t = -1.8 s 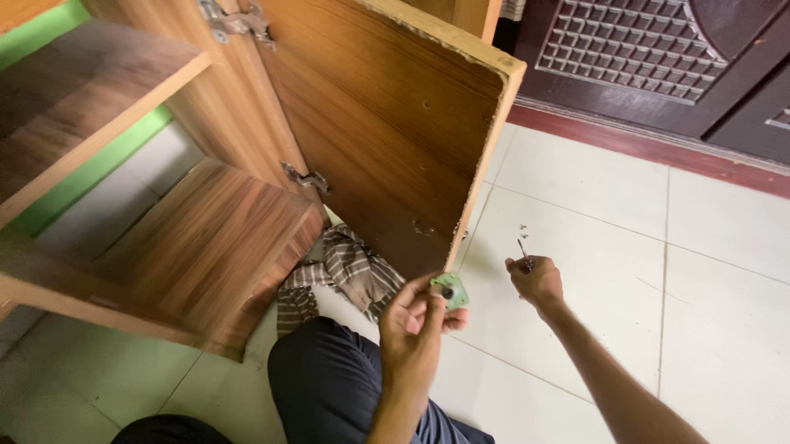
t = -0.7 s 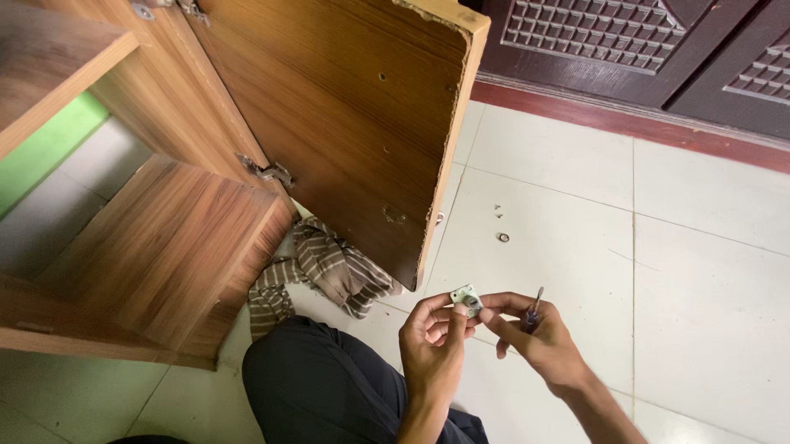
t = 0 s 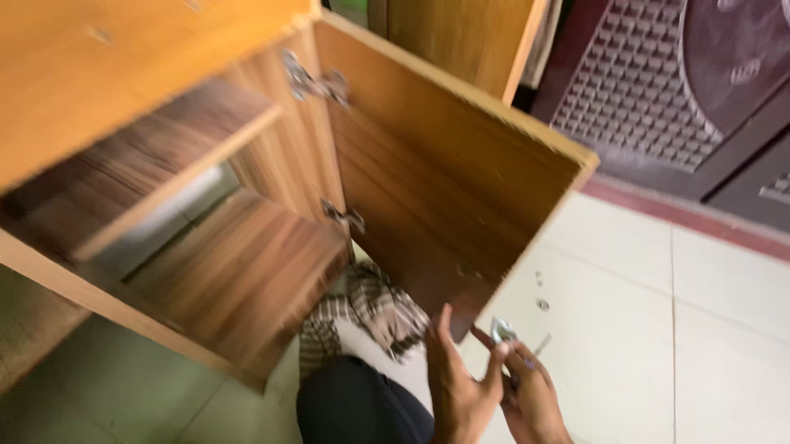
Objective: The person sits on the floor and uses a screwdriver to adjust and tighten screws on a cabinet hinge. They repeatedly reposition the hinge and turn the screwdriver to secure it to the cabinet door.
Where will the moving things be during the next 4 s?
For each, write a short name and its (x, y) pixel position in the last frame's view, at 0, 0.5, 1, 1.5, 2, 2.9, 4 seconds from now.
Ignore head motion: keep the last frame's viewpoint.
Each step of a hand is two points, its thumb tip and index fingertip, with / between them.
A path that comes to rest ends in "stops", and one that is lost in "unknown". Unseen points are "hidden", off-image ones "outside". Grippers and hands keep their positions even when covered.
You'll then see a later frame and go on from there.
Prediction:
small metal cabinet lock: (502, 331) (504, 284) (301, 269) (253, 270) stops
small screwdriver with dark handle: (533, 355) (529, 300) (338, 283) (289, 276) (285, 279) (282, 270) (289, 270)
left hand: (501, 346)/(444, 308) (396, 358)/(393, 345) (266, 309)/(282, 297) (244, 279)/(246, 273) (239, 274)/(243, 270) (246, 278)/(221, 259) (242, 283)/(233, 264)
right hand: (512, 349)/(498, 342) (512, 296)/(509, 292) (313, 279)/(311, 279) (259, 284)/(257, 282) (247, 283)/(252, 273) (264, 269)/(256, 273) (264, 266)/(259, 269)

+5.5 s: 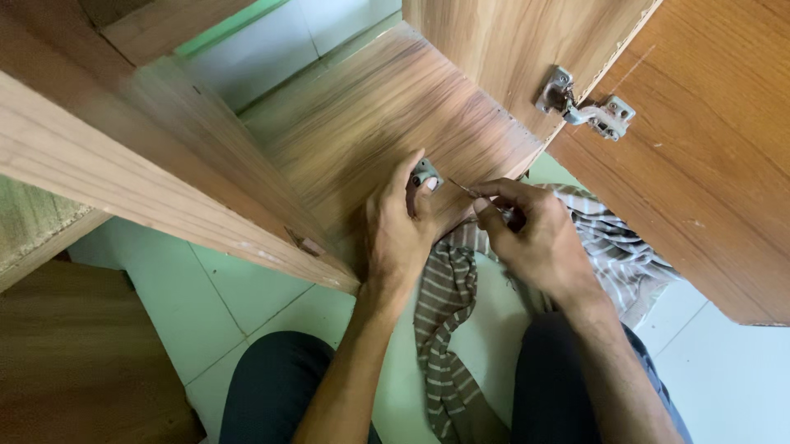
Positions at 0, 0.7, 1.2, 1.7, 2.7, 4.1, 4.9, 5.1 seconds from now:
small metal cabinet lock: (426, 174) (427, 176) (427, 185) (428, 189) (423, 181) (443, 193) (455, 183) (451, 185)
small screwdriver with dark handle: (491, 203) (489, 208) (491, 211) (455, 200) (470, 216) (489, 212) (494, 202) (495, 202)
left hand: (429, 183)/(419, 147) (426, 182)/(426, 152) (434, 193)/(432, 154) (441, 193)/(433, 156) (430, 199)/(427, 156) (462, 206)/(449, 173) (445, 189)/(459, 173) (450, 193)/(457, 174)
right hand: (480, 208)/(476, 189) (472, 206)/(467, 193) (477, 212)/(467, 200) (466, 208)/(462, 199) (457, 214)/(458, 205) (477, 217)/(476, 208) (480, 204)/(477, 200) (488, 203)/(485, 195)

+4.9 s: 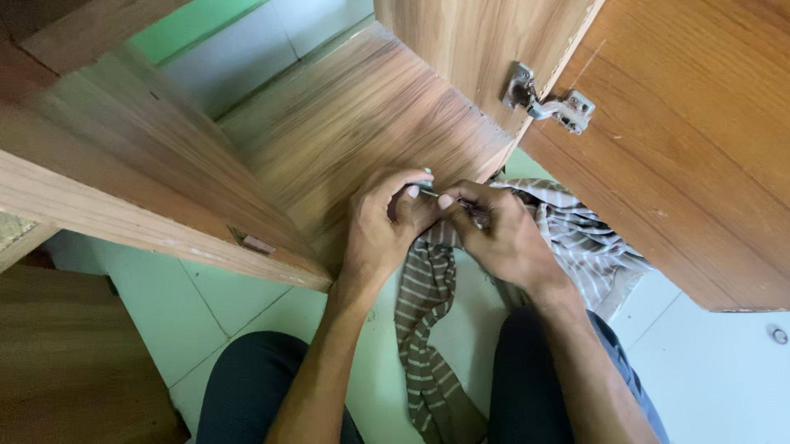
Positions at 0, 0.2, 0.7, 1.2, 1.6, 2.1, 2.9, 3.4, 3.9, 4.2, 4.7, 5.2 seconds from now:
small metal cabinet lock: (422, 184) (418, 186) (418, 185) (418, 187) (417, 191) (420, 188) (415, 181) (425, 190) (431, 186) (434, 184) (436, 184) (441, 186)
small screwdriver with dark handle: (462, 202) (462, 202) (469, 203) (468, 204) (464, 207) (459, 211) (461, 210) (474, 198) (484, 203) (491, 200) (485, 203) (494, 209)
left hand: (413, 190)/(426, 174) (418, 194)/(424, 175) (415, 191)/(420, 174) (413, 190)/(420, 176) (411, 192)/(418, 178) (415, 195)/(421, 179) (421, 190)/(415, 167) (432, 203)/(413, 141) (433, 196)/(431, 164) (435, 197)/(433, 163) (443, 199)/(436, 160) (447, 206)/(436, 161)
right hand: (447, 205)/(446, 200) (456, 203)/(453, 195) (451, 204)/(435, 180) (458, 206)/(437, 184) (456, 207)/(436, 185) (456, 216)/(436, 190) (438, 208)/(427, 189) (437, 188)/(431, 184) (442, 183)/(437, 185) (451, 184)/(442, 188) (440, 198)/(438, 180) (451, 202)/(450, 176)

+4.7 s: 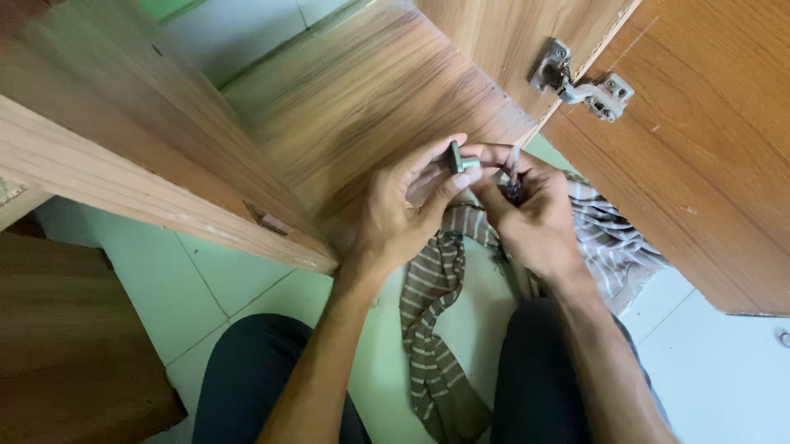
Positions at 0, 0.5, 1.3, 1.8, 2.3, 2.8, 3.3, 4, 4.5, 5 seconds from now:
small metal cabinet lock: (460, 160) (467, 163) (471, 140) (468, 140) (467, 140) (466, 139) (432, 130) (446, 140) (453, 147) (453, 147)
small screwdriver with dark handle: (512, 183) (522, 190) (528, 199) (527, 202) (525, 198) (534, 192) (539, 170) hidden hidden hidden
left hand: (468, 176)/(461, 134) (472, 184)/(464, 135) (453, 166)/(451, 131) (455, 165)/(466, 126) (435, 152)/(467, 152) (442, 153)/(465, 131) (412, 126)/(438, 131) (437, 141)/(450, 124) (443, 148)/(454, 129) (445, 148)/(453, 129)
right hand: (464, 176)/(462, 156) (474, 181)/(475, 153) (475, 159)/(484, 127) (475, 163)/(482, 127) (464, 166)/(478, 129) (471, 161)/(484, 135) (485, 149)/(479, 145) (468, 155)/(466, 165) (475, 151)/(463, 127) (475, 153)/(459, 129)

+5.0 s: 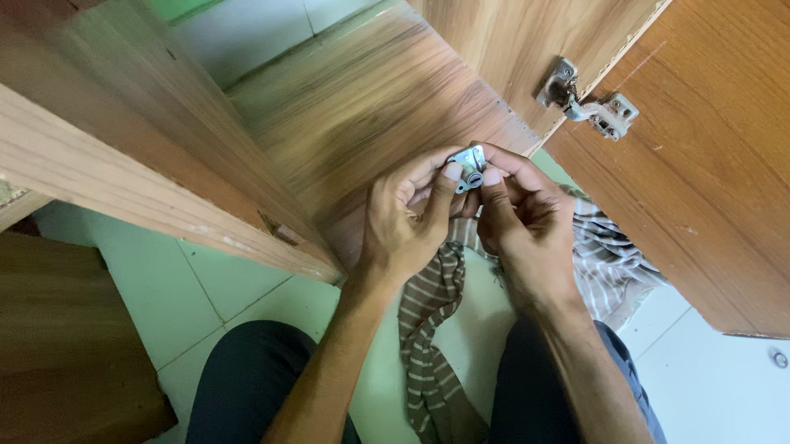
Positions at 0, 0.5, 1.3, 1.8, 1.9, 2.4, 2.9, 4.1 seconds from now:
small metal cabinet lock: (467, 169) (473, 170) (468, 177) (453, 181) (448, 182) (434, 183) stops
small screwdriver with dark handle: hidden hidden hidden (482, 193) (472, 193) (478, 203) (484, 209) (468, 211)
left hand: (459, 170)/(467, 151) (461, 172)/(474, 151) (460, 176)/(474, 160) (438, 169)/(457, 165) (438, 167)/(459, 165) (434, 168)/(433, 158) (437, 192)/(428, 164) (433, 192)/(425, 173)
right hand: (488, 176)/(473, 152) (491, 181)/(480, 150) (484, 185)/(469, 162) (487, 197)/(480, 150) (476, 202)/(470, 165) (466, 201)/(464, 198) (474, 213)/(474, 192) (450, 199)/(453, 185)

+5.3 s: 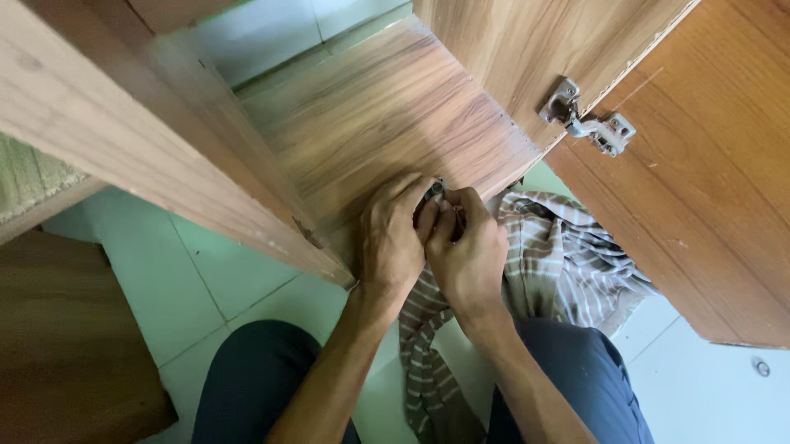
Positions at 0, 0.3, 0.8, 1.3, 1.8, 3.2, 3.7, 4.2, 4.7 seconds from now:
small metal cabinet lock: (434, 191) (434, 187) (445, 191) (446, 193) (445, 192) (451, 184) (446, 186) (450, 190) (438, 179)
small screwdriver with dark handle: (457, 217) (457, 218) (496, 213) (486, 220) (487, 218) (484, 207) (482, 212) (509, 211) (497, 198)
left hand: (430, 197)/(426, 174) (429, 196)/(427, 172) (437, 196)/(433, 178) (445, 203)/(445, 172) (439, 208)/(446, 175) (440, 193)/(447, 166) (445, 197)/(440, 172) (447, 192)/(445, 173) (456, 196)/(438, 163)
right hand: (445, 203)/(445, 201) (444, 199)/(445, 199) (481, 200)/(483, 194) (468, 211)/(472, 195) (467, 209)/(468, 195) (466, 192)/(468, 191) (463, 195)/(467, 199) (487, 195)/(489, 196) (487, 191)/(483, 196)

